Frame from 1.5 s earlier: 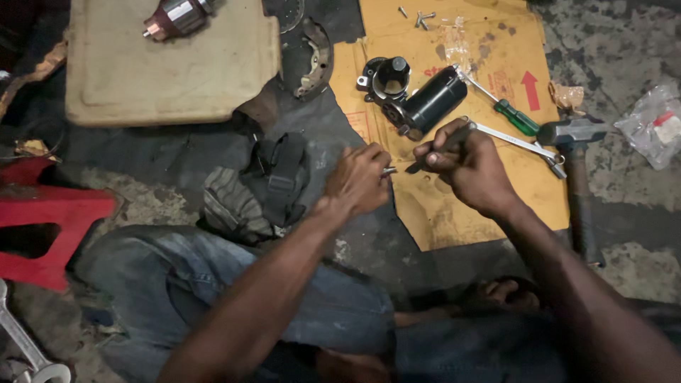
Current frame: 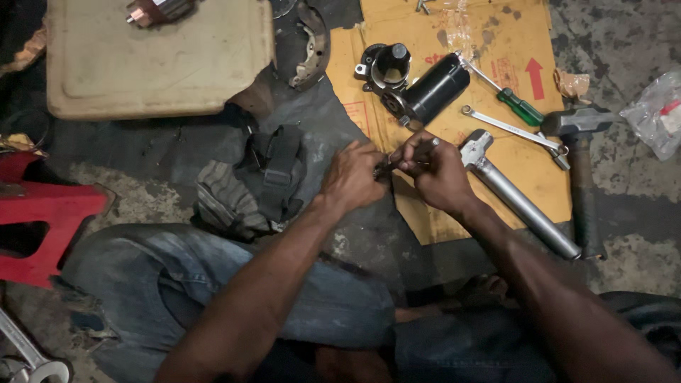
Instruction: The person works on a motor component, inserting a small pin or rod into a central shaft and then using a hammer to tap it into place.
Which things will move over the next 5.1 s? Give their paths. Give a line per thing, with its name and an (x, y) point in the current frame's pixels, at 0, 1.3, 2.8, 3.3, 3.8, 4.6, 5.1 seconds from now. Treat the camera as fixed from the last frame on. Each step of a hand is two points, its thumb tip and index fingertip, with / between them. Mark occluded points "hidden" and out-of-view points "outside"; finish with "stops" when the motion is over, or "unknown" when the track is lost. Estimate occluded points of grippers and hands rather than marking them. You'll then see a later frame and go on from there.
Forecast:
dark steel chisel: (413, 155) (408, 156) (376, 131) (424, 139) (416, 147) (405, 154) (408, 154)
small metal shaft with pinion gear: (381, 170) (385, 167) (369, 180) (369, 179) (374, 174) stops
left hand: (378, 187)/(378, 166) (406, 172)/(413, 130) (379, 134)/(376, 128) (385, 196)/(377, 171) (385, 180)/(382, 166) (378, 179)/(381, 162) (377, 180)/(380, 163)
right hand: (405, 168)/(407, 159) (399, 168)/(400, 160) (389, 176)/(396, 154) (419, 139)/(423, 129) (409, 156)/(412, 148) (399, 161)/(405, 151) (402, 158)/(408, 151)

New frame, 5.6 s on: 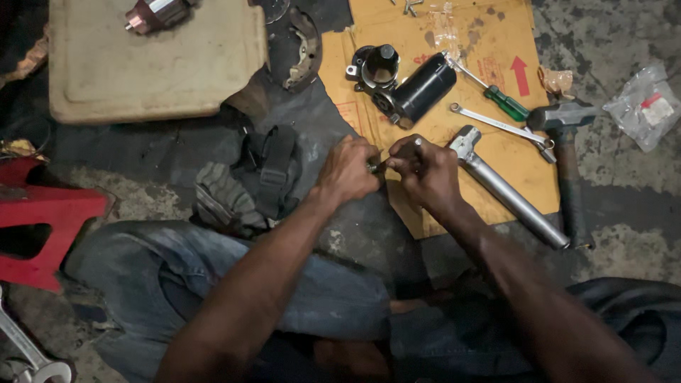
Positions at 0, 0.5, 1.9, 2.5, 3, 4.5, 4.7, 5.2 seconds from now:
dark steel chisel: (399, 155) (397, 157) (396, 159) (398, 157) (398, 155) (414, 146) (408, 144) (396, 148)
silver metal-handled hammer: (502, 186) (502, 186) (482, 170) (493, 149) (482, 165) (503, 191) stops
left hand: (368, 176)/(375, 156) (371, 177)/(372, 160) (387, 171)/(384, 162) (385, 171)/(383, 163) (386, 173)/(387, 165) (375, 182)/(373, 165) stops
right hand: (393, 158)/(395, 152) (392, 160)/(393, 154) (462, 174)/(474, 155) (456, 145)/(473, 141) (455, 160)/(473, 152) (405, 142)/(408, 141) (402, 143)/(404, 138) (390, 151)/(394, 145)

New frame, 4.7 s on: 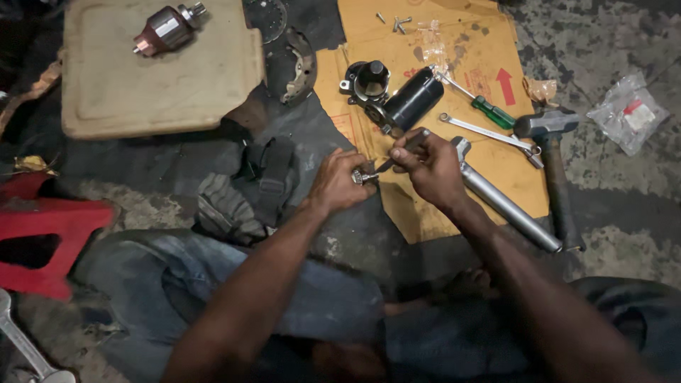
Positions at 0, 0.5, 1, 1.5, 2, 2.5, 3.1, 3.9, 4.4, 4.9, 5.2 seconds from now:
dark steel chisel: (402, 152) (391, 157) (388, 158) (391, 161) (395, 160) (394, 160) (391, 157) (388, 155) (390, 161) stops
silver metal-handled hammer: (496, 196) (496, 196) (496, 196) (496, 196) (496, 196) (496, 196) (496, 196) (496, 196) (482, 181) (512, 170) (485, 167)
left hand: (372, 186)/(368, 173) (373, 185)/(371, 170) (375, 182)/(369, 169) (371, 184)/(370, 167) (368, 181)/(369, 169) (370, 178)/(370, 163) (385, 178)/(378, 167) (381, 173)/(373, 168) (380, 178)/(373, 171) stops
right hand: (396, 152)/(399, 147) (385, 159)/(388, 153) (380, 163)/(384, 156) (382, 164)/(387, 157) (386, 163)/(389, 157) (384, 161)/(389, 157) (380, 161)/(386, 152) (375, 162)/(383, 154) (455, 190)/(474, 167) (475, 142)/(483, 147) (447, 152)/(454, 140)

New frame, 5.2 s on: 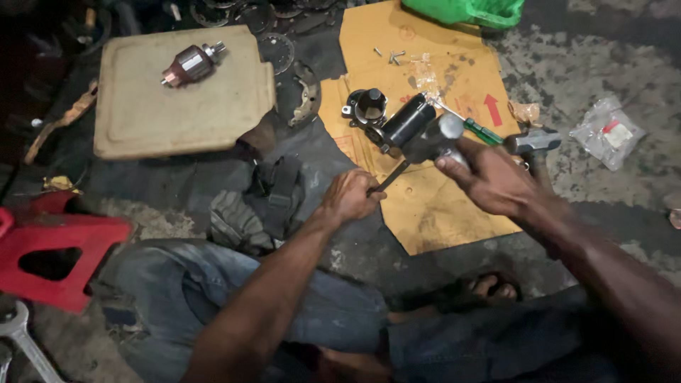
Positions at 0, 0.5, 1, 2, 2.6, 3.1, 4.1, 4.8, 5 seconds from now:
dark steel chisel: (392, 177) (380, 163) (377, 162) (392, 174) (387, 180) (389, 178) (387, 186) (388, 170) (377, 157)
silver metal-handled hammer: (473, 170) (485, 173) (479, 201) (477, 196) (477, 196) (477, 196) (462, 182) (486, 188) (493, 192)
left hand: (382, 195)/(375, 191) (382, 185)/(375, 180) (381, 184)/(372, 181) (365, 203)/(376, 183) (375, 197)/(375, 186) (383, 192)/(379, 185) (387, 198)/(381, 190) (387, 188)/(379, 183) (383, 182)/(371, 178)
right hand: (440, 162)/(447, 153) (452, 161)/(462, 156) (433, 201)/(446, 168) (388, 175)/(390, 172) (378, 185)/(383, 179) (380, 185)/(382, 174) (434, 182)/(438, 163) (453, 185)/(471, 171) (448, 189)/(468, 174)

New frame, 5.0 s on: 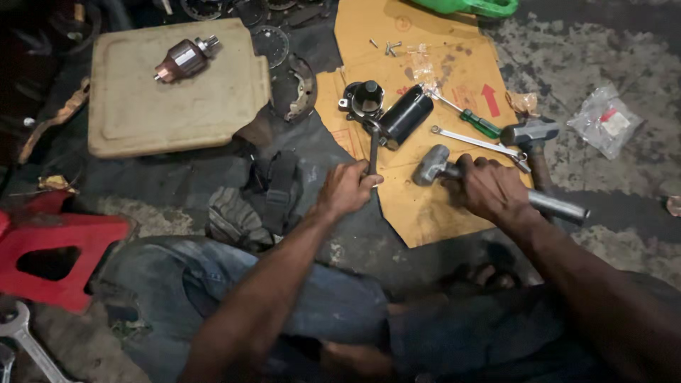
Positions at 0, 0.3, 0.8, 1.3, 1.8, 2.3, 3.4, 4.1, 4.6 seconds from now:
dark steel chisel: (373, 152) (374, 151) (420, 150) (399, 164) (388, 167) (381, 165) (377, 172) stops
silver metal-handled hammer: (490, 186) (483, 192) (483, 192) (483, 192) (483, 192) (483, 192) (483, 192) (469, 185) (473, 167)
left hand: (380, 178)/(368, 174) (378, 177)/(370, 175) (371, 198)/(373, 181) (366, 196)/(367, 183) (366, 196)/(367, 174) (364, 195)/(368, 176) (371, 195)/(368, 179) (374, 187)/(368, 178) (374, 186)/(367, 183)
right hand: (445, 183)/(465, 168) (390, 173)/(400, 148) (414, 157)/(417, 152) (392, 169)/(397, 160) (381, 172)/(385, 163) (375, 174)/(379, 162) (373, 180)/(376, 171) (413, 187)/(433, 160) (448, 165)/(456, 155)

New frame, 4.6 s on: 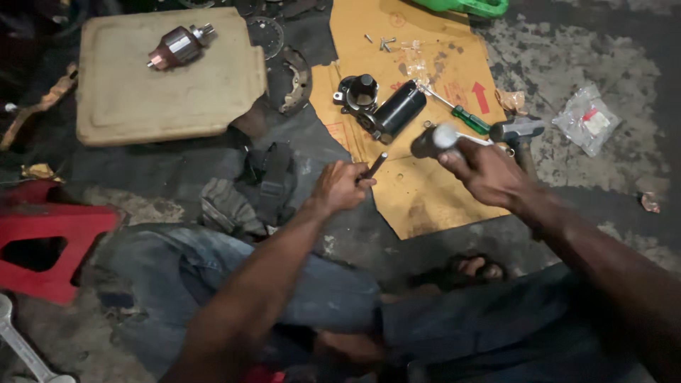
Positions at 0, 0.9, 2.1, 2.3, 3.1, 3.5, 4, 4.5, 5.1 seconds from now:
dark steel chisel: (375, 167) (398, 168) (396, 163) (389, 168) (389, 163) (394, 164) (382, 169) stops
silver metal-handled hammer: (470, 162) (487, 153) (494, 186) stops
left hand: (373, 181)/(366, 178) (373, 187)/(372, 182) (368, 198)/(372, 180) (366, 198)/(370, 179) (371, 193)/(368, 170) (364, 196)/(366, 176) (362, 200)/(365, 174) (367, 194)/(366, 173) (368, 193)/(373, 174)
right hand: (446, 160)/(454, 150) (454, 137)/(471, 130) (397, 159)/(400, 159) (389, 167)/(392, 164) (388, 160)/(393, 156) (393, 163)/(396, 158) (380, 171)/(385, 164) stops

